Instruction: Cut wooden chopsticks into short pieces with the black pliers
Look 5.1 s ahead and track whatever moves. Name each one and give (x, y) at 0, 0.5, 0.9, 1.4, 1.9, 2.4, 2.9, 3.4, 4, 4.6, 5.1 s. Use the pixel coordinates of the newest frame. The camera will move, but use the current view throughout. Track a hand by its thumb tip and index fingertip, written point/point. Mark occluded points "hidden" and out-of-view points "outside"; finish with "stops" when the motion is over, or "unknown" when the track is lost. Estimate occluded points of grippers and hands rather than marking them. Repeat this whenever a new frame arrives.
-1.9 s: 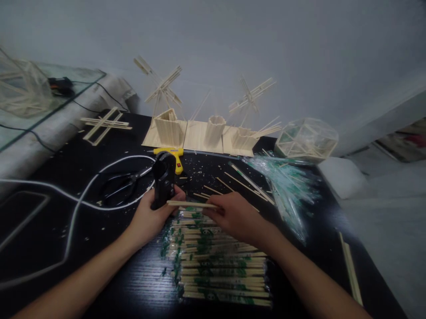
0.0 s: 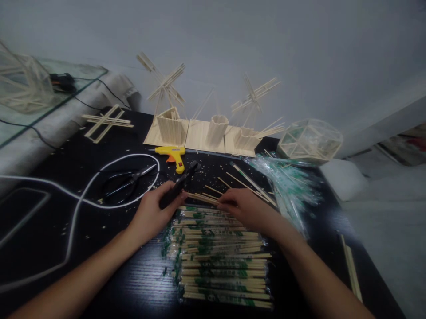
black pliers: (177, 187) (196, 205) (201, 225) (201, 219) (196, 207) (186, 190) (189, 192) (193, 196) stops
wooden chopstick: (214, 201) (255, 173) (263, 153) (263, 153) (251, 165) (248, 179) (223, 198) hidden hidden hidden hidden
left hand: (187, 195)/(183, 197) (178, 214)/(189, 204) (178, 224)/(190, 217) (176, 221)/(187, 213) (179, 214)/(187, 204) (181, 198)/(181, 187) (184, 200)/(183, 189) (187, 206)/(188, 193) (188, 207)/(187, 199) (190, 208)/(187, 205) (190, 209)/(189, 205)
right hand: (218, 206)/(215, 210) (251, 171)/(240, 159) (262, 158)/(255, 151) (261, 158)/(259, 146) (248, 167)/(244, 146) (244, 169)/(232, 159) (208, 199)/(204, 200) (208, 197)/(216, 209) (209, 195)/(214, 213) (208, 195)/(207, 216) (209, 194)/(207, 214)

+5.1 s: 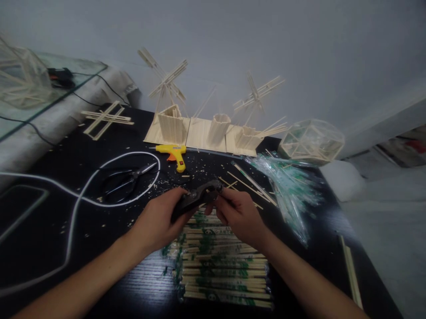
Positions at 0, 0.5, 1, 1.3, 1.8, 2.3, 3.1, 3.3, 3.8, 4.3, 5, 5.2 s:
wooden chopstick: hidden hidden hidden hidden hidden hidden (224, 199) (223, 199) (225, 207) (227, 216) hidden hidden
left hand: (191, 208)/(190, 204) (192, 208)/(188, 208) (182, 211)/(181, 211) (182, 211)/(182, 211) (181, 212)/(181, 212) (182, 211)/(181, 212) (180, 207)/(178, 211) (182, 208)/(181, 211) (181, 210)/(184, 209) (178, 210)/(187, 205) (177, 214)/(179, 215) (178, 213)/(180, 215)
right hand: (211, 194)/(209, 214) (211, 195)/(209, 213) (210, 194)/(208, 213) (209, 194)/(209, 213) (208, 194)/(208, 212) (208, 194)/(208, 212) (208, 196)/(207, 196) (209, 194)/(210, 202) (209, 197)/(216, 207) (208, 201)/(217, 212) (210, 205)/(212, 215) (210, 203)/(212, 211)

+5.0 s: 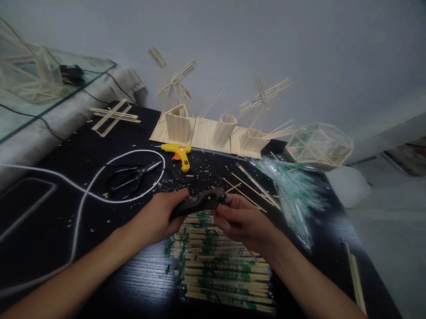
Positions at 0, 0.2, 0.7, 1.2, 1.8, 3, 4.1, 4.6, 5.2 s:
black pliers: (198, 202) (197, 200) (197, 197) (190, 189) (198, 194) (175, 177) (185, 183) (199, 196) (187, 182)
wooden chopstick: hidden hidden hidden (235, 222) (238, 225) (232, 242) (229, 207) (230, 207) (234, 193)
left hand: (181, 213)/(183, 215) (182, 212)/(184, 214) (182, 211)/(183, 214) (194, 199)/(186, 211) (182, 207)/(186, 198) (190, 187)/(180, 203) (190, 193)/(188, 191) (193, 207)/(195, 200) (190, 191)/(184, 196)
right hand: (216, 206)/(218, 215) (216, 203)/(218, 212) (215, 199)/(215, 210) (219, 193)/(215, 203) (218, 191)/(220, 205) (237, 182)/(226, 179) (213, 199)/(208, 199) (217, 196)/(215, 203) (229, 191)/(226, 193)

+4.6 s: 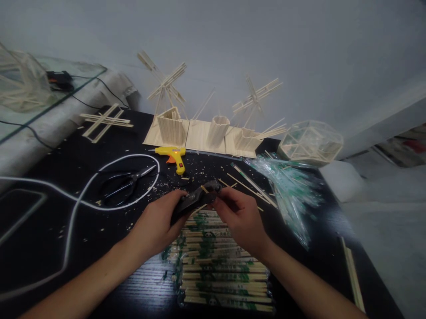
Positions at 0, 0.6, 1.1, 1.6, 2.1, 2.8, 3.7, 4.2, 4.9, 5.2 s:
black pliers: (194, 198) (182, 185) (186, 188) (187, 189) (187, 190) (184, 189) (186, 191) (178, 181) (210, 164) (208, 175)
wooden chopstick: (225, 208) (229, 194) (229, 196) (228, 198) (227, 204) (234, 184) (223, 190) (217, 190) (217, 191) (214, 192)
left hand: (188, 211)/(190, 203) (185, 194)/(179, 199) (186, 198)/(182, 200) (187, 198)/(181, 201) (187, 199)/(183, 198) (185, 198)/(180, 202) (184, 200)/(182, 203) (191, 192)/(188, 193) (221, 185)/(217, 184) (219, 190)/(213, 190)
right hand: (211, 199)/(209, 205) (224, 192)/(222, 194) (228, 193)/(225, 197) (235, 199)/(226, 199) (247, 216)/(236, 222) (235, 185)/(228, 186) (216, 194)/(214, 194) (210, 196)/(207, 194) (209, 198)/(206, 198) (207, 200)/(205, 201)

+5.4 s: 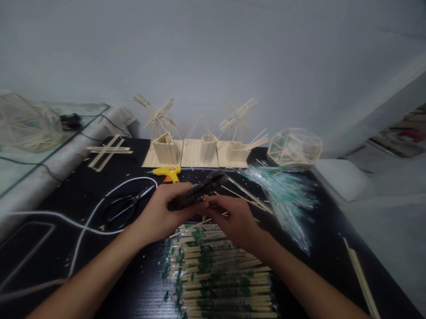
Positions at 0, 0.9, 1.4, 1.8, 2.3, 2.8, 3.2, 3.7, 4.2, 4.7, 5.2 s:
black pliers: (197, 191) (189, 193) (189, 198) (179, 182) (164, 157) (196, 182) (201, 184) (202, 186) (203, 186) (201, 191) (201, 187)
wooden chopstick: (205, 206) (205, 207) (206, 207) (206, 207) (202, 166) (233, 204) (230, 207) (229, 205) (230, 205) (233, 216) (231, 211)
left hand: (206, 205)/(203, 204) (159, 198)/(179, 180) (162, 198)/(174, 188) unknown
right hand: (202, 211)/(199, 208) (203, 207)/(201, 209) (207, 205)/(211, 217) (205, 207)/(209, 215) (222, 195)/(222, 197) (226, 205)/(226, 205) (225, 185)/(220, 197) (221, 189)/(219, 196) (222, 188)/(220, 197) (223, 196)/(219, 211) (221, 191)/(218, 204)

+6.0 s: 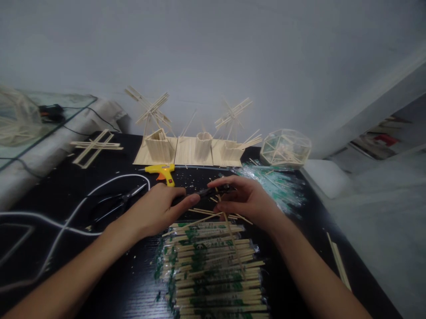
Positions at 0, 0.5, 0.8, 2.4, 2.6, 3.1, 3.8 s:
black pliers: (200, 194) (200, 194) (200, 193) (193, 181) stops
wooden chopstick: (230, 231) (231, 235) (235, 236) (273, 178) (257, 188) (231, 186) (238, 191)
left hand: (196, 198)/(177, 212) (197, 196)/(178, 213) (198, 195)/(175, 212) (190, 184)/(174, 202) (190, 182)/(173, 202) (191, 183)/(167, 205) (191, 184)/(167, 204)
right hand: (218, 210)/(211, 186) (217, 209)/(211, 186) (218, 209)/(211, 186) (277, 159)/(293, 149) (249, 168)/(256, 160) (214, 197)/(213, 191) (206, 223)/(206, 222)

